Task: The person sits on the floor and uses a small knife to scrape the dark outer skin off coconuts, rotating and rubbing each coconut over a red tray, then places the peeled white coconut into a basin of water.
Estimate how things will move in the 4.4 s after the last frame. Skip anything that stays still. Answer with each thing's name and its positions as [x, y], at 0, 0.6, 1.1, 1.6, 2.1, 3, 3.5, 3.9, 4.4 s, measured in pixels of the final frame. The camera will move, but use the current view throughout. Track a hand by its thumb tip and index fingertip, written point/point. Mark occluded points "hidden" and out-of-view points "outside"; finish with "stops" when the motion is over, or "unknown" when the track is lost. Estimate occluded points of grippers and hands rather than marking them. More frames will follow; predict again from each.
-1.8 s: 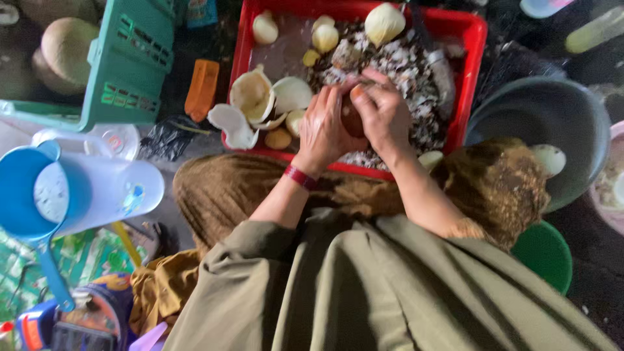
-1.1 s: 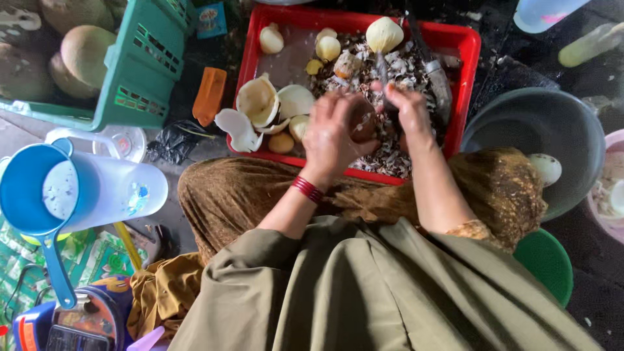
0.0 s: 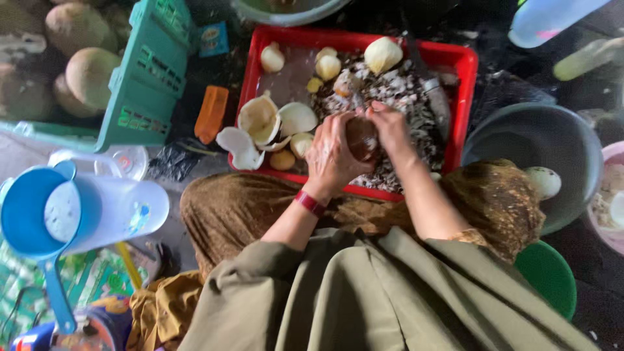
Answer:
brown coconut: [358, 137] [355, 134] [340, 137] [355, 135] [358, 137] [356, 143] [343, 146] [345, 143] [349, 144]
small black-handled knife: [363, 107] [375, 110] [321, 137] [360, 97] [367, 110] [364, 111] [377, 116] [328, 153] [350, 111]
left hand: [369, 161]/[350, 116] [367, 160]/[346, 104] [363, 143]/[353, 111] [370, 158]/[349, 116] [362, 163]/[352, 113] [362, 171]/[355, 115] [354, 168]/[340, 117] [360, 153]/[346, 114] [362, 169]/[345, 122]
right hand: [359, 109]/[353, 108] [377, 119]/[376, 110] [357, 128]/[369, 102] [358, 108]/[356, 116] [376, 108]/[369, 103] [371, 109]/[365, 109] [380, 118]/[368, 115] [355, 142]/[355, 129] [354, 119]/[359, 104]

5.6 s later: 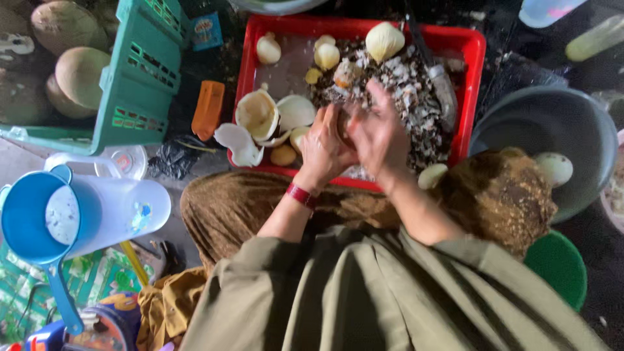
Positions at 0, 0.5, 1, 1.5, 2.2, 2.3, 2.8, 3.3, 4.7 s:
brown coconut: [346, 131] [357, 128] [359, 132] [357, 124] [347, 117] [348, 117] [357, 124] [359, 120] [347, 103]
small black-handled knife: [351, 113] [356, 99] [368, 106] [362, 89] [358, 107] [359, 104] [362, 92] [371, 87] hidden
left hand: [368, 140]/[345, 101] [372, 153]/[349, 107] [370, 144]/[352, 100] [372, 151]/[349, 103] [363, 138]/[339, 87] [364, 129]/[350, 83] [366, 154]/[353, 104] [364, 146]/[354, 91] [358, 113]/[342, 85]
right hand: [360, 111]/[365, 89] [355, 105]/[348, 96] [366, 95]/[363, 95] [361, 96]/[358, 92] [363, 121]/[360, 112] [355, 111]/[352, 100] [353, 99]/[346, 92] [379, 87]/[369, 84] [359, 93]/[356, 83]

